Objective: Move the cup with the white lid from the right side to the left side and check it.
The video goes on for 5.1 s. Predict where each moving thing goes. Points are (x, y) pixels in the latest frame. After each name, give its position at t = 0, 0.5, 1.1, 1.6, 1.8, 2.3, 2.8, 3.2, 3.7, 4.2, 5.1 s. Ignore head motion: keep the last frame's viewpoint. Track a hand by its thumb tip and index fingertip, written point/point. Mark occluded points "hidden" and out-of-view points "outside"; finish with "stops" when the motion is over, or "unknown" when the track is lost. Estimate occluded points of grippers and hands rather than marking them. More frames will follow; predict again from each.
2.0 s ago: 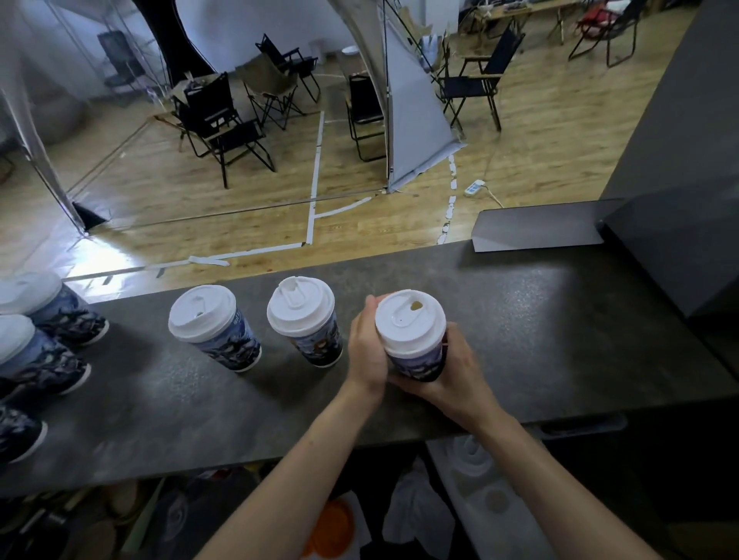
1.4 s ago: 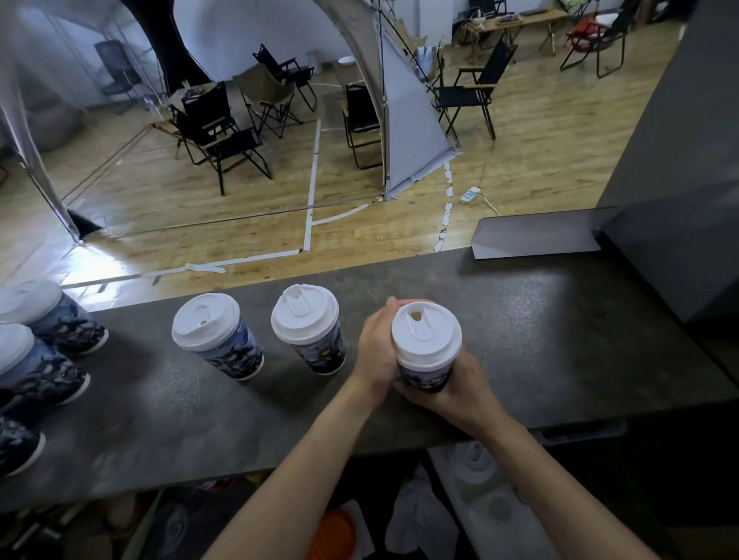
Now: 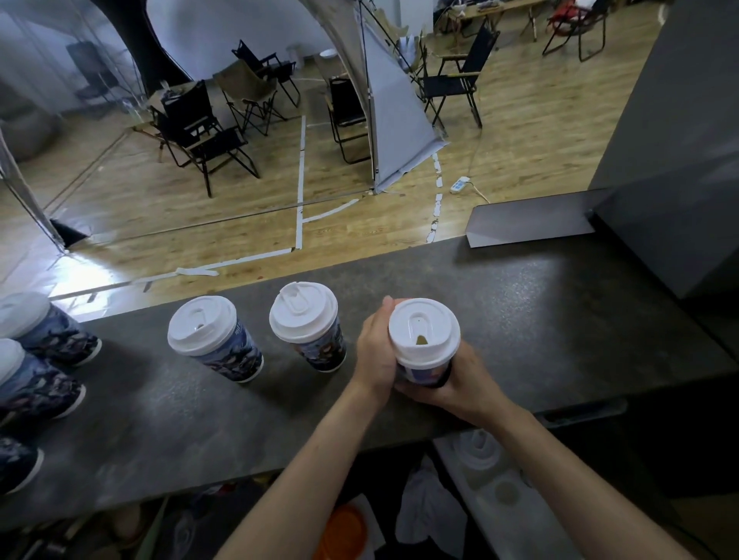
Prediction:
blue printed paper cup with white lid: (424, 343) (422, 337) (420, 338) (425, 335) (423, 338) (431, 333) (432, 339) (425, 336) (430, 337) (451, 290) (105, 123)
left hand: (387, 302)/(418, 311) (386, 298)/(419, 307) (382, 303)/(415, 308) (394, 289)/(424, 303) (388, 302)/(418, 308) (395, 294)/(427, 305) (393, 298)/(425, 308) (387, 298)/(420, 300) (398, 300)/(424, 309) (437, 239)/(434, 235) (82, 71)/(108, 48)
right hand: (401, 383)/(416, 327) (403, 377)/(424, 323) (397, 380)/(420, 319) (406, 375)/(425, 319) (397, 379)/(420, 312) (405, 375)/(425, 319) (404, 378)/(419, 325) (409, 378)/(419, 336) (402, 379)/(427, 317) (438, 316)/(426, 294) (52, 110)/(132, 165)

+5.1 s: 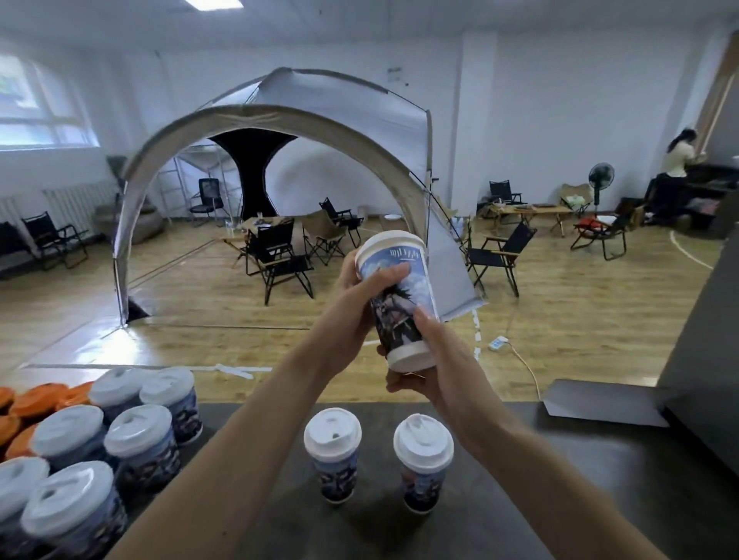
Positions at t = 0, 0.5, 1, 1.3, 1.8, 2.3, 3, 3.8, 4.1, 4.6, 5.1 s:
blue printed paper cup with white lid: (398, 300) (357, 288) (337, 275) (337, 249) (351, 233) (358, 246) (359, 264) (367, 267) (372, 281) (362, 301) (291, 371)
left hand: (407, 279)/(394, 258) (355, 261)/(353, 245) (337, 243)/(337, 235) (332, 206)/(340, 218) (351, 202)/(347, 193) (359, 216)/(358, 209) (362, 235)/(363, 227) (360, 245)/(368, 233) (374, 256)/(368, 236) (352, 288)/(332, 270) (265, 386)/(300, 367)
right hand: (412, 303)/(393, 321) (384, 284)/(336, 312) (351, 277)/(317, 299) (355, 248)/(314, 275) (377, 233)/(321, 259) (379, 246)/(330, 273) (371, 256)/(333, 301) (401, 272)/(342, 302) (388, 280)/(346, 307) (391, 307)/(389, 309) (261, 368)/(296, 317)

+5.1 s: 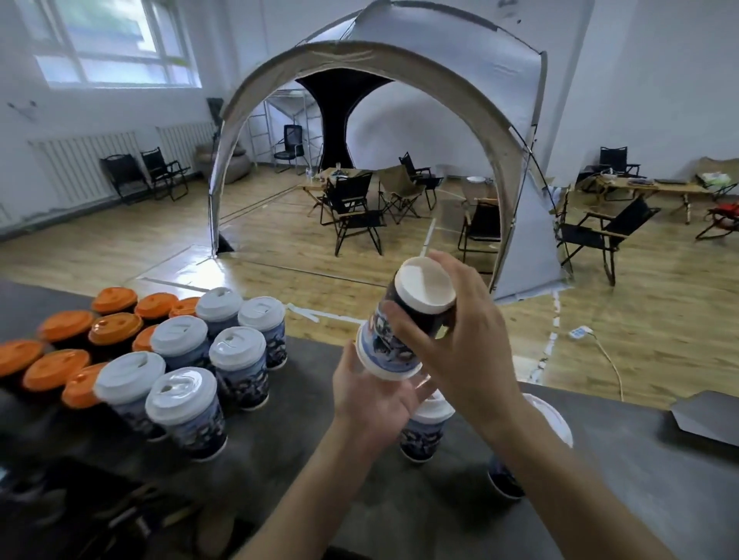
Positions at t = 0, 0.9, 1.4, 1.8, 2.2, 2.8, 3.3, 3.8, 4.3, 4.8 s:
blue printed paper cup with white lid: (405, 319) (326, 329) (323, 337) stops
blue printed paper cup with white lid: (424, 427) (424, 427) (424, 427) (424, 427) (447, 428) (461, 455) (459, 470) (451, 468) stops
left hand: (367, 329)/(407, 317) (342, 335)/(317, 295) (342, 333)/(314, 295) (414, 357)/(400, 324) (472, 435)/(453, 387) (428, 411)/(458, 413) (440, 411)/(470, 420) (424, 417)/(458, 430) (438, 413)/(470, 432) (436, 416)/(461, 433)
right hand: (383, 308)/(422, 258) (378, 351)/(384, 334) (392, 376)/(397, 361) (476, 387)/(481, 362) (506, 443)/(544, 394) (445, 506)/(495, 435) (433, 519)/(441, 475) (426, 508)/(456, 463) (426, 507)/(449, 459) (423, 507)/(453, 453)

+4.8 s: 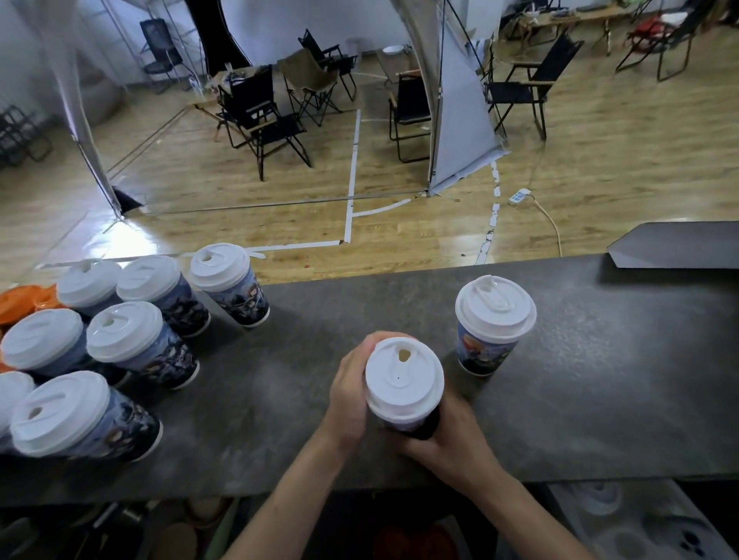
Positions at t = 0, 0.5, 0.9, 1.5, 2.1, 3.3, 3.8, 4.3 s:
left hand: (376, 340)/(407, 348) (365, 338)/(403, 344) (369, 334)/(412, 345) (365, 340)/(399, 353) (369, 334)/(404, 341) (370, 342)/(405, 355) (388, 327)/(420, 349) (372, 338)/(409, 346)

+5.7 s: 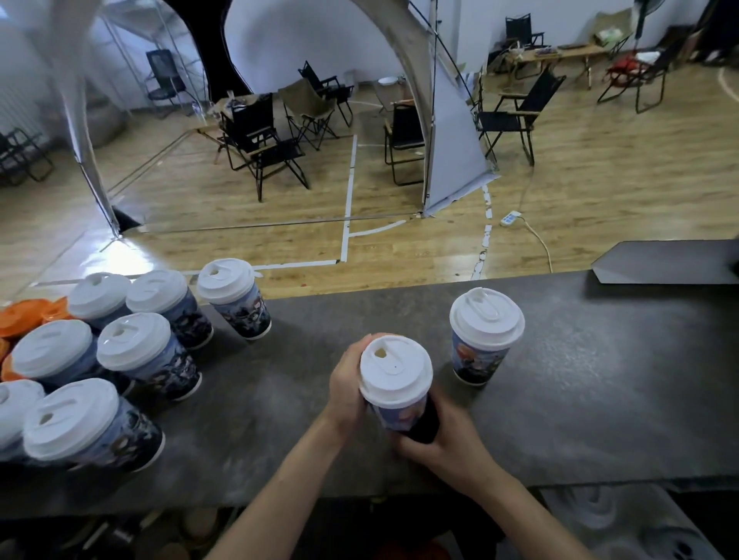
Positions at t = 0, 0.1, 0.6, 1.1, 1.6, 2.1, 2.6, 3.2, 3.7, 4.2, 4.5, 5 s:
blue printed paper cup with white lid: (398, 384) (387, 373) (368, 292) (378, 261) (382, 225) (365, 222) (386, 207) (377, 208) (380, 214) (386, 220) (397, 208) (394, 222)
left hand: (368, 340)/(401, 348) (353, 327)/(388, 335) (367, 246)/(362, 233) (380, 208)/(369, 197) (365, 187)/(380, 181) (335, 146)/(383, 179) (359, 162)/(386, 168) (351, 125)/(372, 151) (368, 148)/(390, 163) (377, 136)/(401, 170) (372, 149)/(398, 172) (359, 144)/(383, 171)
right hand: (395, 433)/(401, 393) (390, 425)/(402, 383) (374, 314)/(362, 308) (362, 325)/(405, 275) (414, 215)/(342, 256) (386, 236)/(328, 278) (433, 193)/(349, 258) (394, 204)/(332, 261) (393, 194)/(329, 253) (380, 237)/(354, 268) (434, 194)/(351, 259) (415, 221)/(340, 285)

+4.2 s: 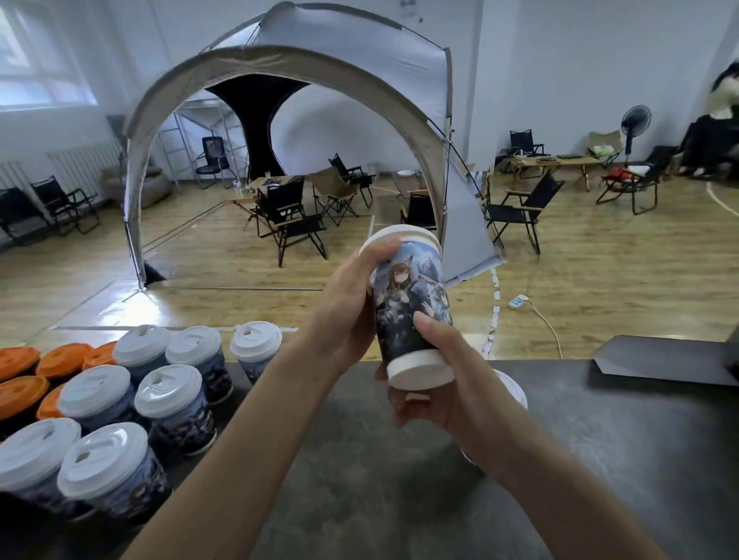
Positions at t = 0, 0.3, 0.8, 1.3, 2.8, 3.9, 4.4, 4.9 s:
blue printed paper cup with white lid: (409, 306) (419, 299) (415, 308) (412, 298) (401, 360) (329, 417) (244, 407) (234, 397)
left hand: (406, 246)/(421, 266) (403, 255)/(419, 269) (392, 249)/(406, 265) (407, 276)/(398, 263) (351, 365)/(387, 358) (289, 375)/(297, 365) (245, 401)/(224, 383) (245, 399)/(241, 384)
right hand: (406, 321)/(381, 342) (448, 294)/(384, 336) (433, 311)/(373, 355) (440, 301)/(382, 337) (375, 370)/(428, 321) (335, 476)/(355, 416) (236, 456)/(259, 409) (269, 450)/(286, 397)

